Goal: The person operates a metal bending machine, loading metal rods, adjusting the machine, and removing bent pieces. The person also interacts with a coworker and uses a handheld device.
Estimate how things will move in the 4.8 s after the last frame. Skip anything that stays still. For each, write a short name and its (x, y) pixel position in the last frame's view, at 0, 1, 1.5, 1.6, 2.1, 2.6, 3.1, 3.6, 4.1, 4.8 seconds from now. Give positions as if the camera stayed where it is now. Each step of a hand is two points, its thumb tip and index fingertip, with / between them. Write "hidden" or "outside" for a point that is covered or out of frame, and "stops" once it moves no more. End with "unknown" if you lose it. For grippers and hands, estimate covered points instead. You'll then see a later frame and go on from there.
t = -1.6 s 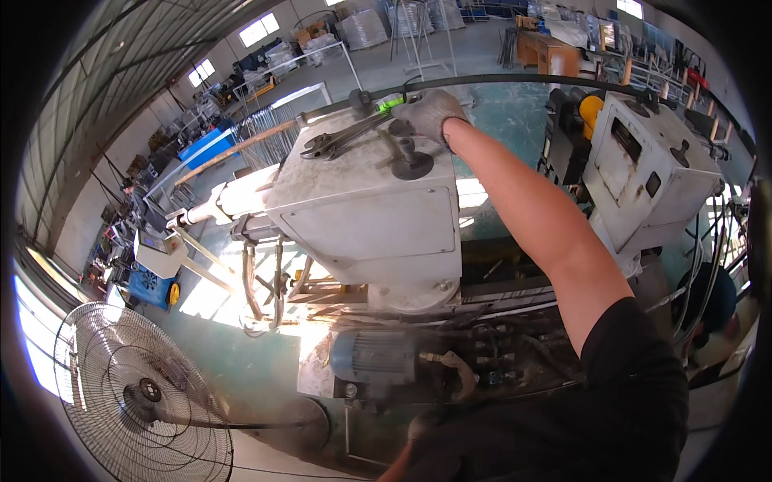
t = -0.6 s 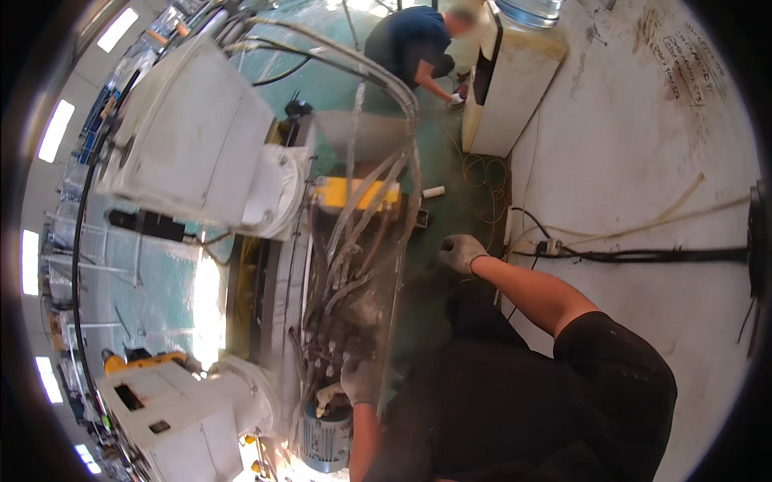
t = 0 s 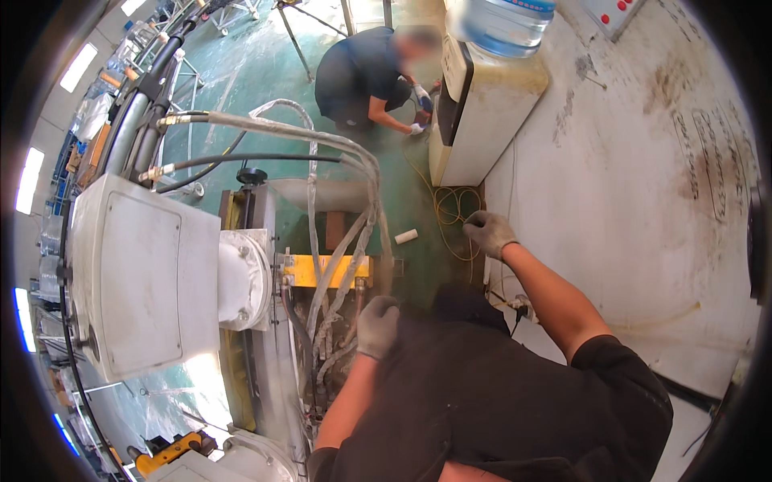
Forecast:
left hand: (395, 308)/(394, 302) (419, 96)/(420, 96) (405, 53)/(408, 55) (399, 53)/(400, 55) (423, 66)/(425, 69) (418, 66)/(419, 68) (406, 59)/(408, 62) (370, 44)/(372, 47) (377, 45)/(378, 48) (365, 37)/(367, 40)
right hand: (467, 227)/(469, 224) (469, 39)/(469, 33) (463, 34)/(462, 28) (463, 36)/(462, 28) (465, 36)/(465, 29) (466, 36)/(466, 29) (431, 22)/(431, 18) (411, 25)/(417, 32) (417, 41)/(423, 49) (423, 43)/(428, 51)

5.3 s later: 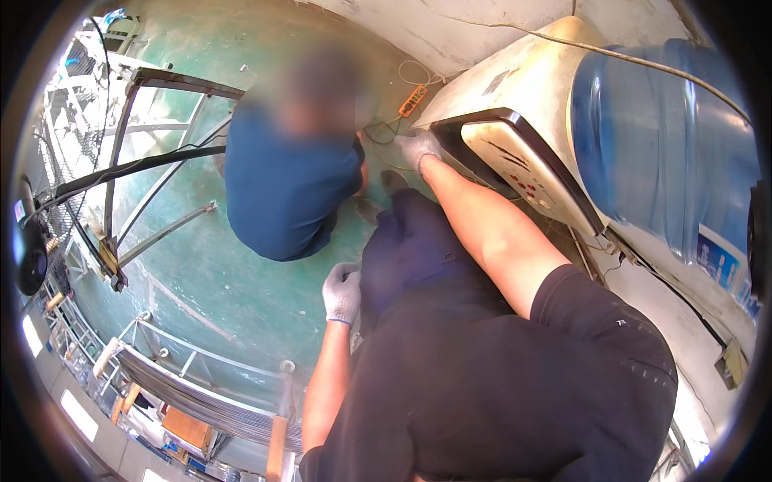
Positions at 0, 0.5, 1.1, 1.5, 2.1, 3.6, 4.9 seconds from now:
black battery charger: hidden hidden hidden hidden hidden (372, 188) (389, 195)
red and black battery pack: hidden hidden hidden hidden hidden (371, 152) (369, 91)
left hand: (356, 272)/(358, 266) (376, 266)/(378, 259) (363, 270)/(365, 266) (364, 254)/(365, 250) (365, 248)/(367, 245) (354, 180)/(368, 178) (386, 184)/(388, 182)
right hand: (393, 136)/(406, 136) (396, 138)/(408, 138) (389, 126)/(397, 126) (396, 132)/(403, 132) (398, 132)/(405, 132) (388, 171)/(401, 163) (375, 95)/(371, 101)

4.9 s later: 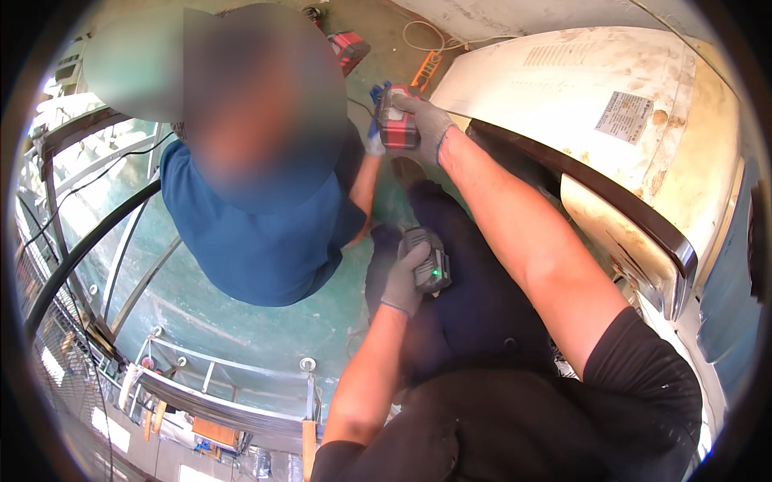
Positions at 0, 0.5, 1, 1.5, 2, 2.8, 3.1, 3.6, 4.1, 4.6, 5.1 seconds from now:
black battery charger: (428, 259) (430, 264) (412, 258) (400, 278) (398, 279) (420, 279) (425, 276) (429, 274) (419, 272) (412, 270) (406, 270)
red and black battery pack: (399, 118) (381, 148) (340, 137) stops
red and black battery pack: (346, 52) (346, 52) (346, 52) (410, 86) (427, 255) (455, 243) (460, 247) (467, 237) (459, 236) (454, 245) (444, 265)
left hand: (424, 245)/(425, 235) (432, 251)/(428, 235) (415, 247)/(411, 229) (390, 254)/(405, 244) (382, 247)/(407, 241) (416, 258)/(413, 240) (421, 254)/(418, 235) (424, 252)/(420, 232) (420, 251)/(415, 229) (413, 249)/(410, 225) (400, 244)/(402, 229)
right hand: (395, 94)/(388, 103) (369, 146)/(384, 135) (374, 126)/(414, 101) (404, 116)/(432, 76) (448, 263)/(426, 247) (453, 242)/(459, 203) (456, 251)/(458, 207) (464, 234)/(472, 195) (460, 237)/(461, 196) (455, 246)/(456, 200) (445, 263)/(447, 221)

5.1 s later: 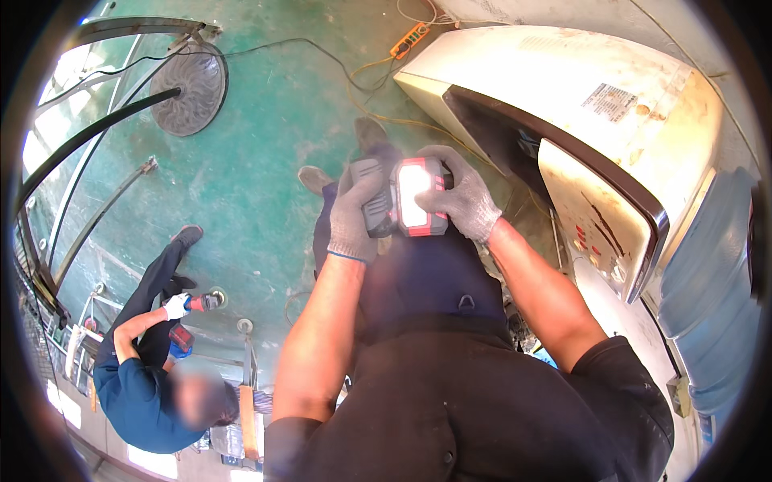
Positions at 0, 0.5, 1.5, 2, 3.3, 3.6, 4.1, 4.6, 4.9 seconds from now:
black battery charger: (378, 198) (364, 177) (302, 43) (320, 39) (348, 55) stops
red and black battery pack: (420, 196) (404, 176) (309, 64) (323, 49) (268, 180) hidden hidden hidden hidden
left hand: (371, 174)/(374, 160) (349, 152)/(363, 144) (306, 274)/(298, 270) (295, 235)/(287, 235) (285, 375)/(284, 358) (257, 408)/(259, 395) (244, 420)/(248, 413) (224, 406)/(229, 397) (229, 401)/(232, 393)
right hand: (420, 196)/(423, 157) (402, 178)/(409, 141) (287, 54)/(315, 32) (313, 41)/(328, 30) (290, 256)/(293, 226) (190, 378)/(181, 355) (166, 403)/(162, 390) (189, 414)/(187, 406) (215, 430)/(214, 423)

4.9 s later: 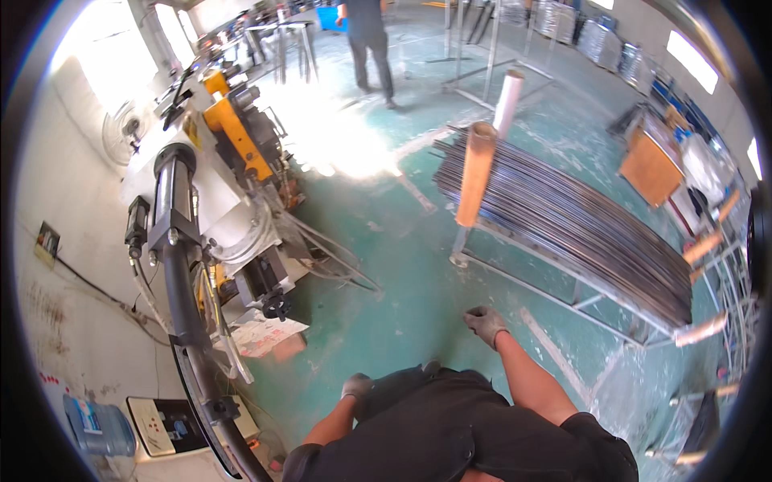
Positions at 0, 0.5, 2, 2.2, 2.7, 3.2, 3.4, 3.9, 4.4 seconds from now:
left hand: (374, 378)/(370, 378) (393, 259)/(388, 264) (299, 58)/(299, 61) (285, 53)/(285, 55) (266, 56)/(265, 58) (242, 63)/(241, 65) (239, 67)/(238, 69) (234, 80)/(230, 82) (234, 104)/(229, 105)
right hand: (468, 312)/(471, 311) (450, 197)/(453, 201) (306, 56)/(308, 58) (299, 53)/(301, 55) (282, 53)/(284, 55) (257, 60)/(259, 61) (254, 62)/(256, 63) (244, 80)/(244, 82) (231, 101)/(228, 102)

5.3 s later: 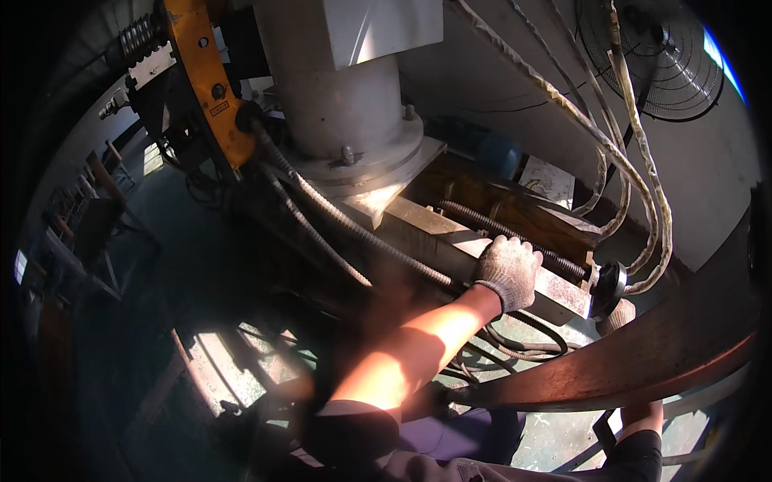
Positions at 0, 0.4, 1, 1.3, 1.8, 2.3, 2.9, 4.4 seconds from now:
black handwheel: (607, 289) (605, 289) (616, 299) (612, 295) (606, 286) (608, 293) (605, 277) (622, 291)
left hand: (529, 280)/(529, 265) (529, 276)/(527, 264) (534, 277)/(532, 264) (527, 280)/(526, 268) (524, 273)/(523, 264) (524, 278)/(523, 268) (520, 265)/(518, 254) (526, 273)/(527, 262)
right hand: (594, 289)/(602, 284) (597, 290)/(603, 283) (622, 283)/(627, 275) (618, 290)/(622, 281) (603, 283)/(608, 273) (618, 289)/(620, 287) (604, 297)/(610, 301) (624, 276)/(628, 280)

